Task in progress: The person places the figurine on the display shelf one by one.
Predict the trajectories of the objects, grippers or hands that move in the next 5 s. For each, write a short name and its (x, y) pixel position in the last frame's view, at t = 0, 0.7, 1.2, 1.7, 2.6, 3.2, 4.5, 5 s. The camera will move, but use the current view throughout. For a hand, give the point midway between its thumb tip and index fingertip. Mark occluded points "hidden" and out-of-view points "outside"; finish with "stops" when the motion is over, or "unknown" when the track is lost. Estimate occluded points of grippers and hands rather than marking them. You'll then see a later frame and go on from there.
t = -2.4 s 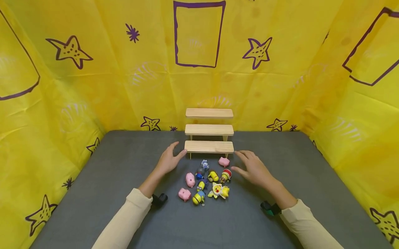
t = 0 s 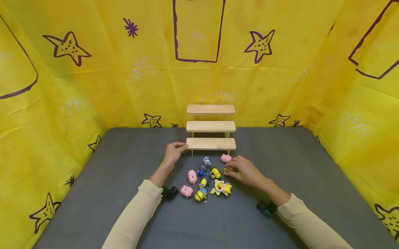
small brown and yellow figurine with red base: (228, 169) (227, 157) (225, 148) (216, 137) (196, 139) stops
right hand: (224, 174) (225, 159) (223, 147) (213, 136) (192, 137) (189, 137) (223, 154) (227, 160)

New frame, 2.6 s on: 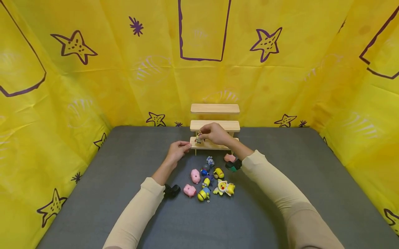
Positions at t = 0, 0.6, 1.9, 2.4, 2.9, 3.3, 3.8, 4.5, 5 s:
pink pig figurine: (229, 158) (229, 158) (229, 158) (228, 158) (224, 162) (223, 164) (223, 165) (224, 161) (223, 150)
right hand: (196, 136) (193, 136) (227, 154) (231, 160) (223, 164) (220, 166) (220, 167) (220, 163) (218, 153)

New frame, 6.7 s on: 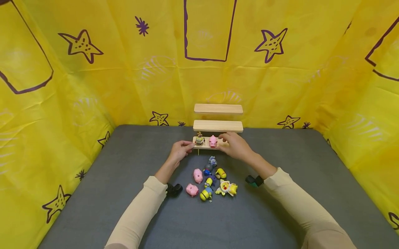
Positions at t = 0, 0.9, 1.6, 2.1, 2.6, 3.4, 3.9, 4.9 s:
yellow and white Pikachu figurine: (227, 187) (227, 188) (226, 193) (227, 197) (227, 193) (230, 143) (229, 137) (226, 135)
right hand: (216, 144) (225, 183) (230, 198) (232, 201) (231, 198) (231, 150) (229, 140) (225, 142)

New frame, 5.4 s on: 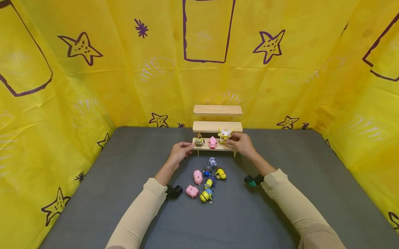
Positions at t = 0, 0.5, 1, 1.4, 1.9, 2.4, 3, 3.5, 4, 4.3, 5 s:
small yellow and black figurine: (221, 174) (221, 174) (221, 174) (221, 174) (221, 174) (220, 172) (219, 169) (219, 167) (222, 168) (226, 162) (236, 143)
right hand: (225, 140) (234, 139) (224, 165) (220, 175) (219, 178) (219, 176) (217, 172) (219, 167) (221, 166) (225, 159) (235, 139)

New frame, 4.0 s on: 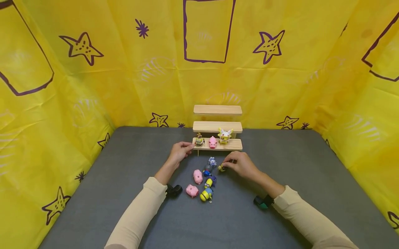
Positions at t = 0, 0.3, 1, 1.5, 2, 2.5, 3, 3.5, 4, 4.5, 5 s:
small yellow and black figurine: (222, 167) (226, 161) (236, 143) (239, 138) stops
right hand: (221, 165) (224, 158) (235, 139) (238, 133) (236, 134) (236, 135) (235, 134) (238, 131) (218, 147) (201, 166) (196, 173)

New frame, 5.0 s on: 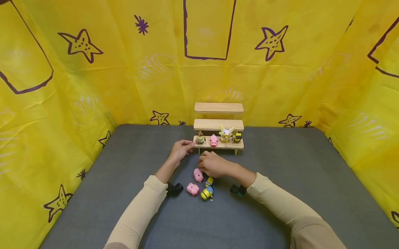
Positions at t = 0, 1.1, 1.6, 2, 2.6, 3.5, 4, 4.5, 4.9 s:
pink pig figurine: (198, 175) (192, 180) (195, 182) (195, 182) (197, 166) (206, 131) (204, 119) (201, 120) (201, 123)
right hand: (197, 172) (188, 181) (191, 183) (191, 185) (193, 168) (203, 133) (200, 121) (197, 121) (197, 123)

